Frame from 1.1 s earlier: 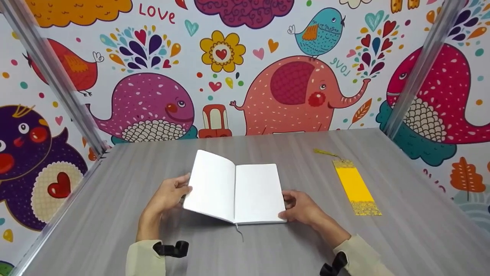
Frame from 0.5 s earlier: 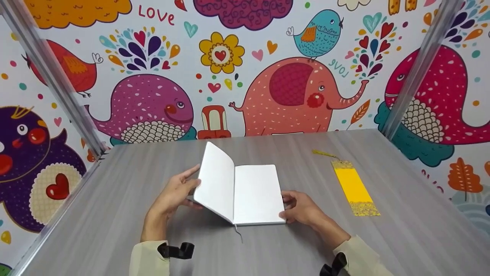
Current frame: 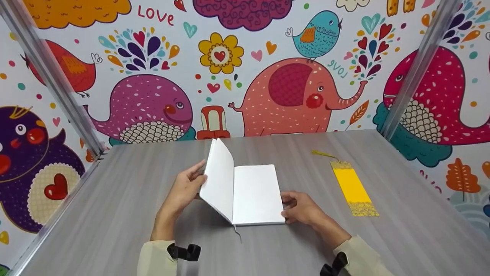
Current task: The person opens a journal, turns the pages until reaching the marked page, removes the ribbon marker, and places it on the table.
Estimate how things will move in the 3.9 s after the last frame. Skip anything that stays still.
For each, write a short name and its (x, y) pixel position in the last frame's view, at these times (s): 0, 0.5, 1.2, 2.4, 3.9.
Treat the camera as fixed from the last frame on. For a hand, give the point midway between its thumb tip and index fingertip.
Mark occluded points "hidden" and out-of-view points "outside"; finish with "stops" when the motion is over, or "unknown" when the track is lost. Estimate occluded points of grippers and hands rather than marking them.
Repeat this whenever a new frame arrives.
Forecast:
green journal with blank white pages: (241, 192) (245, 192) (256, 191) stops
left hand: (206, 171) (214, 168) (234, 173) (257, 215) (257, 216)
right hand: (280, 208) (281, 207) (282, 196) (280, 200) (280, 203)

